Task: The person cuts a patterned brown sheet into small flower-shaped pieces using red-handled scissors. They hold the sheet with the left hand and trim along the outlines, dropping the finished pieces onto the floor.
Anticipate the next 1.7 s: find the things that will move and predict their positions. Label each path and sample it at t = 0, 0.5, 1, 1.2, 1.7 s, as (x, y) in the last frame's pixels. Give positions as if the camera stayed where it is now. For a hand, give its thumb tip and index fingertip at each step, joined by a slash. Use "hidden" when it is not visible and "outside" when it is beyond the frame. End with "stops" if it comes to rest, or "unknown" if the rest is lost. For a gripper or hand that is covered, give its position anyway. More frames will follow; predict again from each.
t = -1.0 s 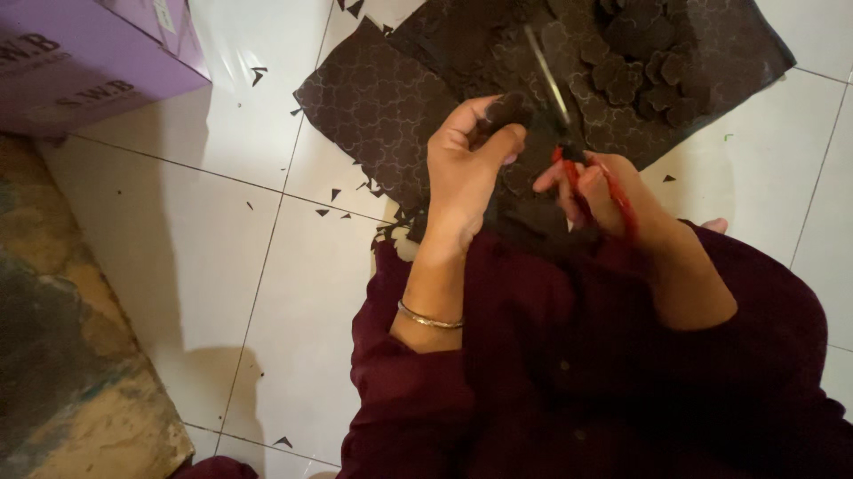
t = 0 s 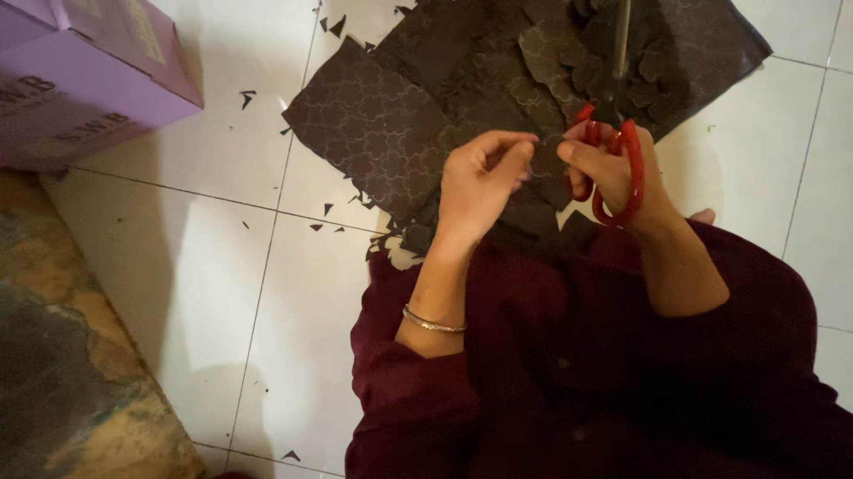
red-handled scissors: (614, 120) (587, 128) (797, 81) outside outside
small brown flower-shaped piece: (546, 152) (541, 167) (502, 164) (566, 98) hidden
left hand: (530, 147)/(534, 139) (535, 147)/(541, 148) (512, 161)/(506, 158) (588, 94)/(576, 85) (497, 182)/(501, 143)
right hand: (565, 145)/(564, 148) (554, 157)/(559, 163) (753, 69)/(731, 96) (825, 60)/(803, 88) (843, 61)/(831, 75)

